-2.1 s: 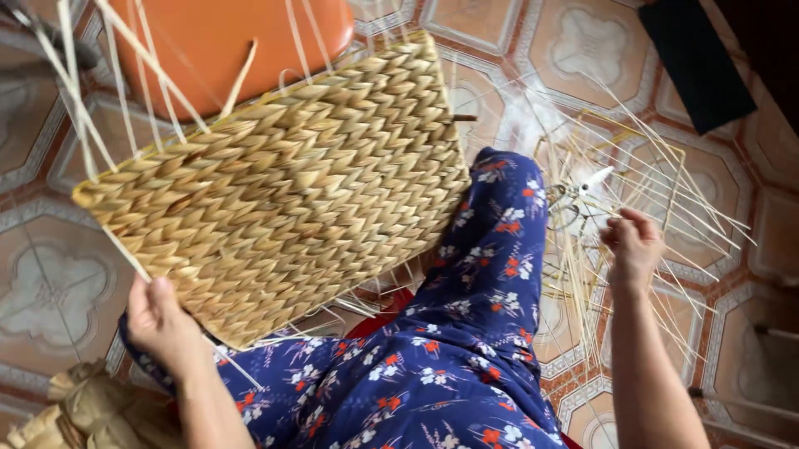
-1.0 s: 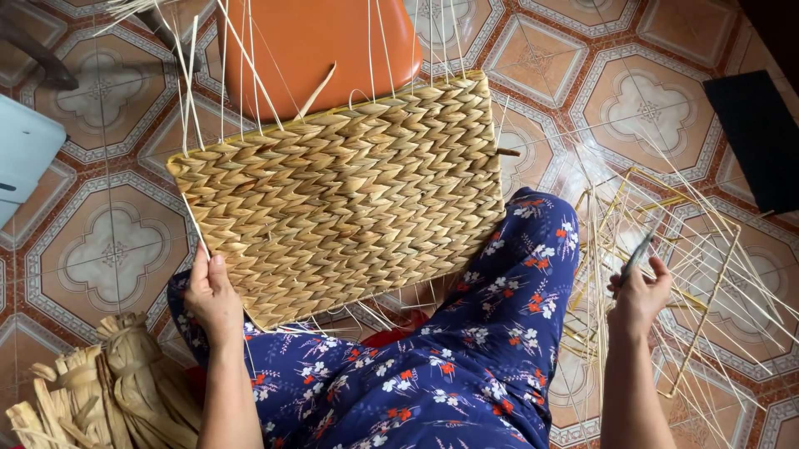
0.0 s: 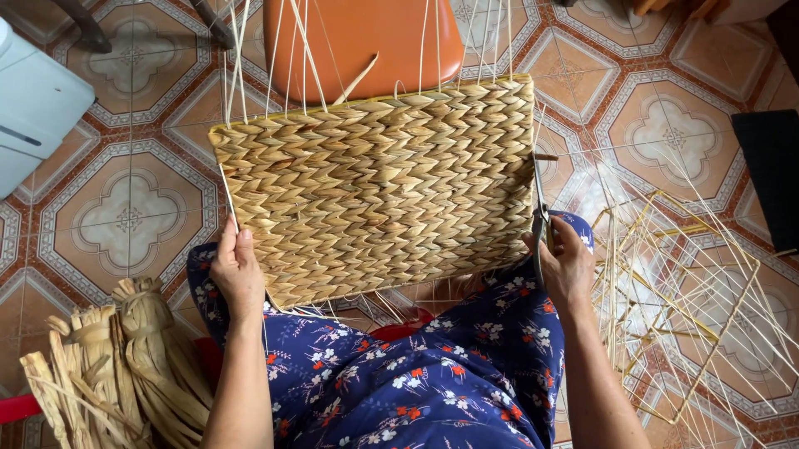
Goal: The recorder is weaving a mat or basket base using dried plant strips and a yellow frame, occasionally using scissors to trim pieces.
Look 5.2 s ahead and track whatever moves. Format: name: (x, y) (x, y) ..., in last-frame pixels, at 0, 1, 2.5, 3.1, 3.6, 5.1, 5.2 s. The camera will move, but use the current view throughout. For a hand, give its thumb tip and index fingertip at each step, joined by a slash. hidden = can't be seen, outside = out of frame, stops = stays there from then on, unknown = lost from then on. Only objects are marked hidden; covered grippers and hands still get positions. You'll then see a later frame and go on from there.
woven basket base on yellow frame: (381, 191) (390, 190) (378, 178) (397, 180) (400, 184) (81, 111) (165, 85)
metal scissors: (542, 215) (551, 217) (337, 226) (570, 180) (584, 195) (527, 218) (525, 220)
left hand: (244, 231)/(233, 213) (246, 231)/(236, 213) (278, 209)/(271, 218) (255, 195)/(253, 190) (252, 202)/(255, 191) outside (44, 169)/(70, 180)
right hand: (524, 236)/(549, 219) (533, 233)/(549, 216) (359, 254)/(335, 219) (543, 205)/(557, 191) (554, 216)/(572, 202) (519, 233)/(518, 214) (517, 236)/(515, 216)

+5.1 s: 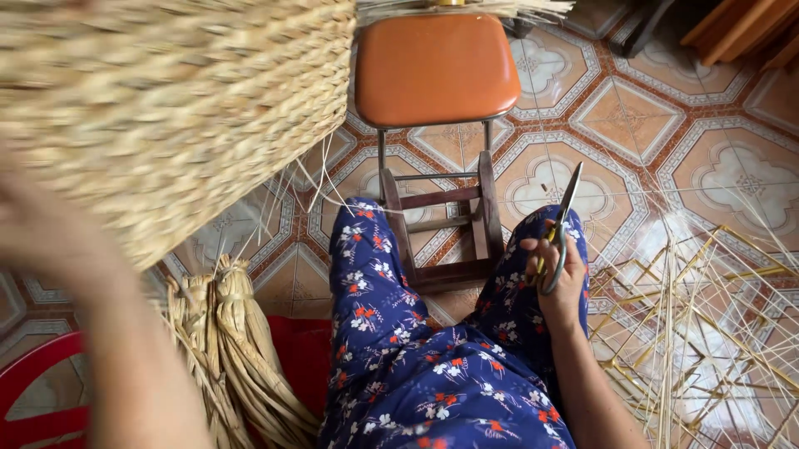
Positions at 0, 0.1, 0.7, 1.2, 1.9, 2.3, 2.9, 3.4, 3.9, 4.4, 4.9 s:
woven basket base on yellow frame: (175, 106) (239, 86) (420, 177) (426, 174) (433, 178) stops
metal scissors: (557, 228) (555, 230) (610, 261) (593, 353) (565, 349) (569, 348) (557, 330) (554, 328) (554, 314) (557, 323) (553, 311)
short dried plant strip: hidden hidden (488, 193) (488, 193) (503, 226) (491, 231) (490, 217) (487, 208) (488, 201) (495, 194) (496, 197)
left hand: (34, 129)/(62, 151) (147, 142)/(163, 154) (452, 275)/(465, 265) (479, 307)/(493, 279) (508, 220)/(517, 212) (493, 251)/(500, 238) (529, 243)/(519, 242) (535, 234)/(522, 232) (513, 209)/(542, 212) (522, 210)/(513, 213) (517, 219)/(506, 215)
right hand: (547, 241)/(547, 223) (544, 244)/(544, 226) (601, 270)/(597, 256) (585, 389)/(603, 351) (570, 391)/(574, 346) (573, 391)/(579, 347) (557, 372)/(570, 329) (549, 369)/(565, 328) (537, 349)/(566, 316) (546, 362)/(569, 323) (538, 346)/(566, 312)

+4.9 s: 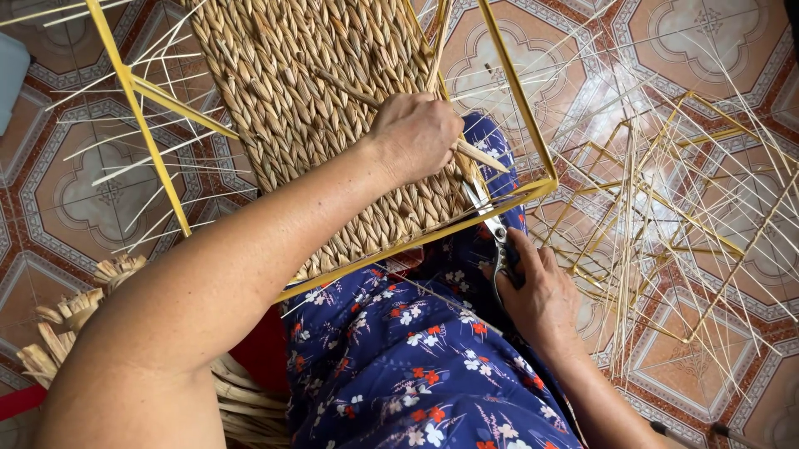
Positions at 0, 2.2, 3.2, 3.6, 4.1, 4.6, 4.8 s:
woven basket base on yellow frame: (335, 112) (335, 112) (267, 150) (345, 239) (359, 220) (348, 192) (346, 194)
metal scissors: (499, 233) (539, 255) (617, 227) (616, 260) (581, 339) (543, 297) (541, 296)
right hand: (491, 274)/(513, 231) (531, 288)/(546, 248) (596, 264)/(619, 226) (614, 310)/(629, 262) (597, 383)/(595, 328) (539, 341)/(552, 289) (537, 336)/(551, 284)

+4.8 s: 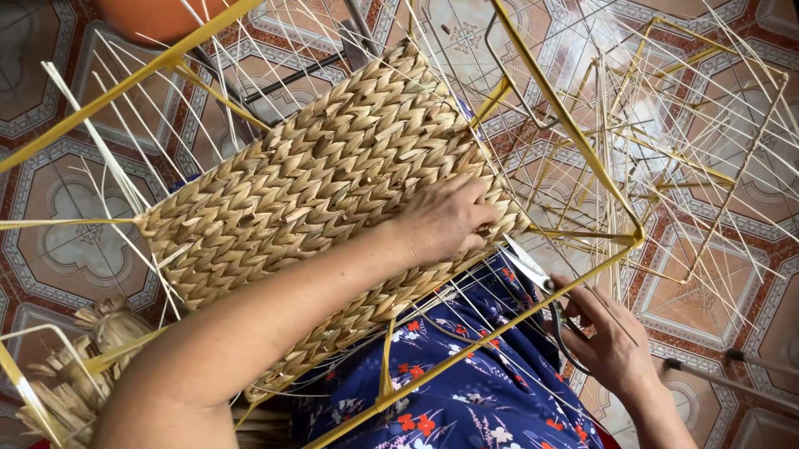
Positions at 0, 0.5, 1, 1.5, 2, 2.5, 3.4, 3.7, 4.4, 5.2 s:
woven basket base on yellow frame: (331, 212) (336, 207) (326, 208) (331, 210) (330, 210) (329, 210) (328, 202) (323, 202) (316, 198) (317, 198)
metal scissors: (548, 286) (524, 277) (563, 285) (562, 281) (561, 285) (553, 265) (522, 254) (521, 256) (531, 268) (510, 278)
left hand: (482, 251)/(484, 227) (486, 235)/(478, 228) (500, 220)/(496, 215) (511, 223)/(506, 216) (517, 217)/(507, 222) (513, 217)/(510, 216) (466, 201)/(453, 203) (469, 206)/(456, 207) (456, 233)/(460, 228) (466, 231)/(461, 230)
right hand: (548, 327)/(557, 274) (531, 314)/(531, 269) (558, 323)/(573, 279) (564, 312)/(573, 272) (557, 318)/(572, 276) (554, 299)/(565, 256) (531, 287)/(530, 241) (524, 286)/(527, 241) (539, 299)/(537, 253) (525, 306)/(514, 264)

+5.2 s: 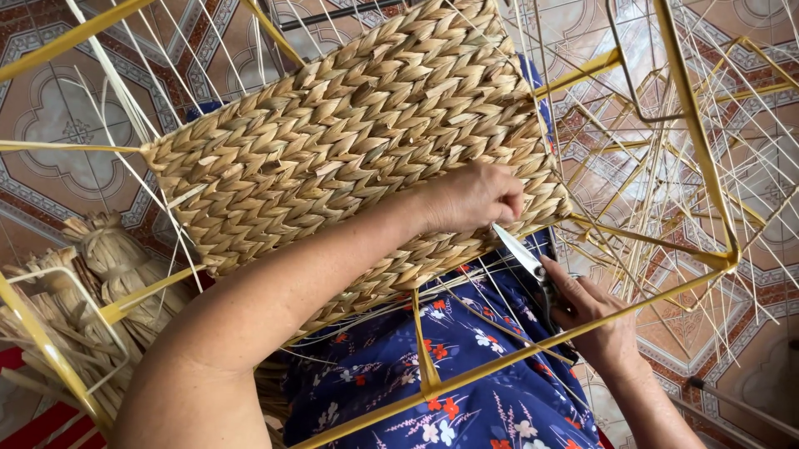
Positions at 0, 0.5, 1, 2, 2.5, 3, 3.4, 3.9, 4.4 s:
woven basket base on yellow frame: (360, 162) (360, 161) (352, 168) (365, 179) (356, 190) (355, 191) (355, 189) (360, 200) (361, 192)
metal scissors: (541, 273) (565, 276) (564, 272) (531, 209) (537, 218) (531, 201) (530, 193) (513, 180) (521, 164)
left hand: (508, 220)/(504, 217) (496, 235)/(494, 225) (488, 168)/(497, 169) (512, 144)/(506, 137) (511, 118)/(503, 112) (507, 116)/(502, 117) (514, 111)/(507, 111) (440, 63)/(434, 63) (478, 82)/(473, 86)
right hand: (549, 304)/(548, 260) (564, 304)/(571, 262) (556, 305)/(573, 260) (529, 262)/(545, 207) (521, 269)/(552, 214) (523, 253)/(548, 203) (523, 242)/(545, 190) (508, 238)/(533, 177) (518, 218)/(538, 161)

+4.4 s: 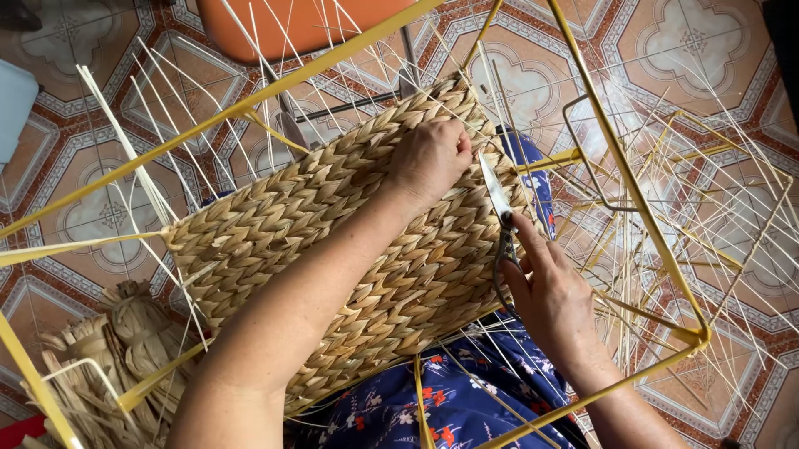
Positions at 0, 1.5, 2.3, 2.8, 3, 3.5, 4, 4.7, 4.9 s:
metal scissors: (506, 220) (504, 217) (502, 225) (512, 250) (507, 244) (499, 231) (515, 250) (517, 240) (516, 236)
left hand: (465, 146)/(461, 150) (467, 153)/(459, 157) (473, 147)/(463, 150) (466, 170)/(456, 166) (463, 161)/(454, 163) (476, 146)/(464, 152) (471, 156)/(470, 163) (485, 173)/(479, 172) (485, 175)/(477, 172)
right hand: (505, 268)/(520, 217) (507, 264)/(515, 212) (503, 270)/(515, 222) (513, 303)/(525, 247) (498, 299)/(520, 242) (501, 280)/(513, 230) (509, 300)/(531, 248) (518, 288)/(531, 242) (517, 280)/(530, 239)

